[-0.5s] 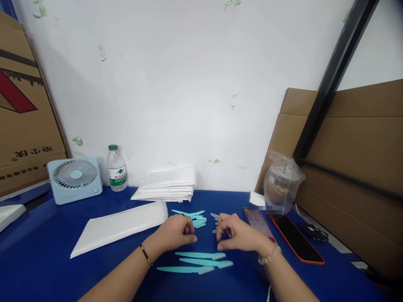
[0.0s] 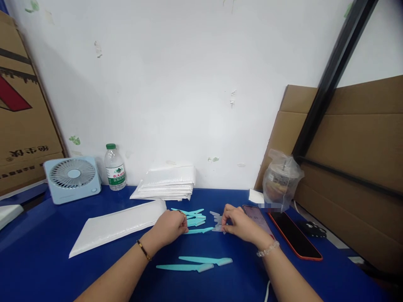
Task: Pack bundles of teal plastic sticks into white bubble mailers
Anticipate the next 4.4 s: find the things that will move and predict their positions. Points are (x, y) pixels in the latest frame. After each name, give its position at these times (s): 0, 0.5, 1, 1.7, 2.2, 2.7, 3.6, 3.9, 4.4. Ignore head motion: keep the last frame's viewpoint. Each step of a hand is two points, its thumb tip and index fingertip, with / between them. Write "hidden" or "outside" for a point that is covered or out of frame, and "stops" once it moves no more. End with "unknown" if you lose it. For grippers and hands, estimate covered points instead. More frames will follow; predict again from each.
teal plastic stick: (205, 260) (202, 249) hidden hidden hidden hidden hidden hidden hidden
teal plastic stick: (185, 268) (185, 268) (188, 259) hidden hidden hidden hidden hidden hidden
left hand: (186, 229)/(185, 232) (195, 252)/(193, 250) (191, 257)/(190, 258) (190, 228)/(188, 234) (193, 217)/(192, 222) (194, 218)/(191, 223) (194, 222)/(191, 227) (195, 223)/(191, 228) (196, 237)/(195, 237)
right hand: (222, 229)/(224, 228) (221, 251)/(224, 247) (215, 244)/(215, 242) (219, 223)/(219, 227) (222, 207)/(222, 212) (219, 213)/(220, 213) (220, 214)/(221, 215) (219, 215)/(221, 216) (222, 228)/(222, 227)

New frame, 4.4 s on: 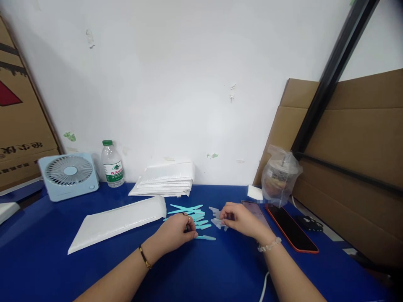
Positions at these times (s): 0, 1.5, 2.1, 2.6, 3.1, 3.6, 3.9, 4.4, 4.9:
teal plastic stick: (199, 237) (194, 243) stops
left hand: (195, 233)/(194, 232) (188, 222)/(188, 223) (190, 220)/(189, 227) (192, 222)/(192, 228) (187, 218)/(188, 217) (189, 213)/(188, 220) (191, 215)/(190, 221) (186, 218)/(187, 218) (189, 215)/(189, 221)
right hand: (221, 223)/(221, 222) (220, 224)/(219, 224) (215, 223)/(213, 225) (212, 223)/(211, 225) (215, 239)/(216, 236) (215, 216)/(214, 219) (213, 217)/(212, 220) (230, 221)/(230, 220) (221, 203)/(221, 203)

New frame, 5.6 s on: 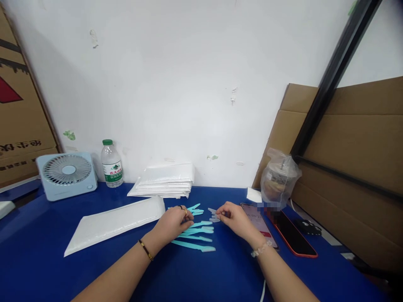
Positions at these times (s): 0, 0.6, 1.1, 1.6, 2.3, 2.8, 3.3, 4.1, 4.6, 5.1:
left hand: (192, 223)/(193, 222) (185, 209)/(184, 214) (190, 209)/(190, 214) (186, 216)/(187, 214) (190, 211)/(190, 216) (191, 212)/(189, 219) (195, 217)/(192, 225) (183, 211)/(182, 217) (189, 210)/(189, 215) (185, 211)/(189, 208)
right hand: (217, 215)/(217, 217) (216, 216)/(216, 218) (212, 216)/(211, 218) (225, 211)/(218, 209) (219, 207)/(216, 204) (218, 210)/(213, 210) (209, 220)/(200, 220) (216, 213)/(213, 215) (212, 211)/(209, 208) (216, 210)/(209, 200)

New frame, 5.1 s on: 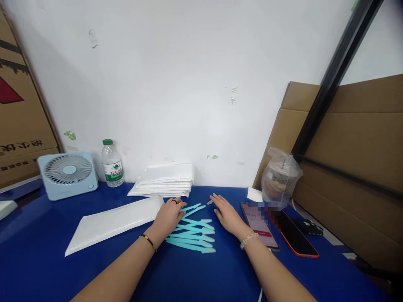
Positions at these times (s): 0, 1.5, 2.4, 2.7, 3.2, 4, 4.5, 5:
white bubble mailer: (115, 224) (115, 224) (115, 224) (115, 224) (144, 209) (173, 223) (179, 224) (178, 225)
bundle of teal plastic sticks: hidden (194, 234) (197, 229) (204, 226) (217, 218) (221, 188) (223, 181) (223, 182)
clear plastic cap: (210, 202) (205, 217) hidden hidden hidden hidden hidden hidden
left hand: (185, 210)/(189, 207) (189, 216)/(194, 217) (194, 236)/(195, 228) (177, 244)/(176, 202) (152, 220)/(157, 199) (183, 236)/(196, 197) (186, 236)/(198, 195) (186, 237)/(197, 196)
right hand: (216, 209)/(209, 199) (207, 215)/(205, 217) (206, 236)/(201, 225) (220, 233)/(217, 229) (230, 226)/(230, 223) (245, 200)/(242, 191) (248, 188)/(246, 180) (251, 188)/(247, 181)

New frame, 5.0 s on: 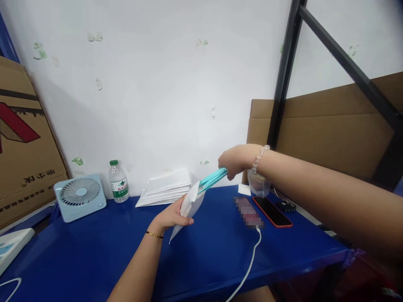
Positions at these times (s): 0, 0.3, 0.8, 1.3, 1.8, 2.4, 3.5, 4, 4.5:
white bubble mailer: (187, 211) (186, 211) (185, 212) (159, 226) (159, 233) (159, 233) (192, 219) (194, 223) (190, 221)
bundle of teal plastic sticks: (213, 179) (211, 181) (212, 180) (221, 212) (211, 204) (222, 234) (228, 192) (199, 180) hidden
left hand: (193, 223)/(196, 194) (193, 220)/(195, 192) (192, 218)/(195, 194) (179, 218)/(181, 197) (218, 209)/(215, 221) (216, 222)/(208, 218) (199, 226)/(201, 203) (201, 212)/(192, 190) (198, 217)/(188, 188)
right hand: (231, 179)/(228, 176) (230, 175)/(227, 175) (232, 181)/(231, 176) (237, 214)/(235, 211) (204, 207)/(196, 190) (224, 243)/(202, 240) (228, 177)/(222, 181) (181, 189)/(183, 186) (179, 179)/(180, 175)

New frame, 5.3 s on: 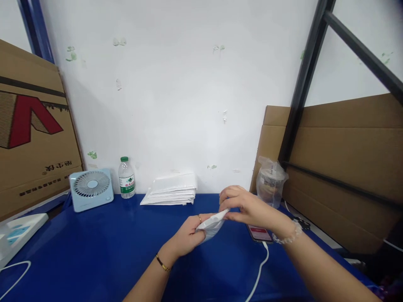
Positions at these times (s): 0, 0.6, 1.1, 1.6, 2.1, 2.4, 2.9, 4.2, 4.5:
white bubble mailer: (210, 226) (237, 184) (221, 200) (215, 200) stops
white bubble mailer: (171, 183) (171, 183) (171, 183) (174, 182) (172, 195) (188, 190) (158, 181) (186, 237) (186, 237)
bundle of teal plastic sticks: hidden hidden hidden hidden hidden (208, 224) (212, 211) (206, 214) (210, 226)
left hand: (208, 233)/(221, 222) (191, 208)/(190, 205) (190, 208)/(190, 205) (163, 191)/(177, 194) (177, 187)/(176, 182) (197, 187)/(192, 180) (167, 176)/(164, 172) (206, 217)/(203, 218) (208, 235)/(207, 223)
right hand: (225, 219)/(218, 217) (237, 170)/(237, 172) (220, 191)/(222, 192) (188, 180)/(189, 179) (207, 207)/(199, 206) (209, 209)/(205, 212) (218, 201)/(219, 207) (209, 205)/(209, 211) (214, 221)/(212, 221)

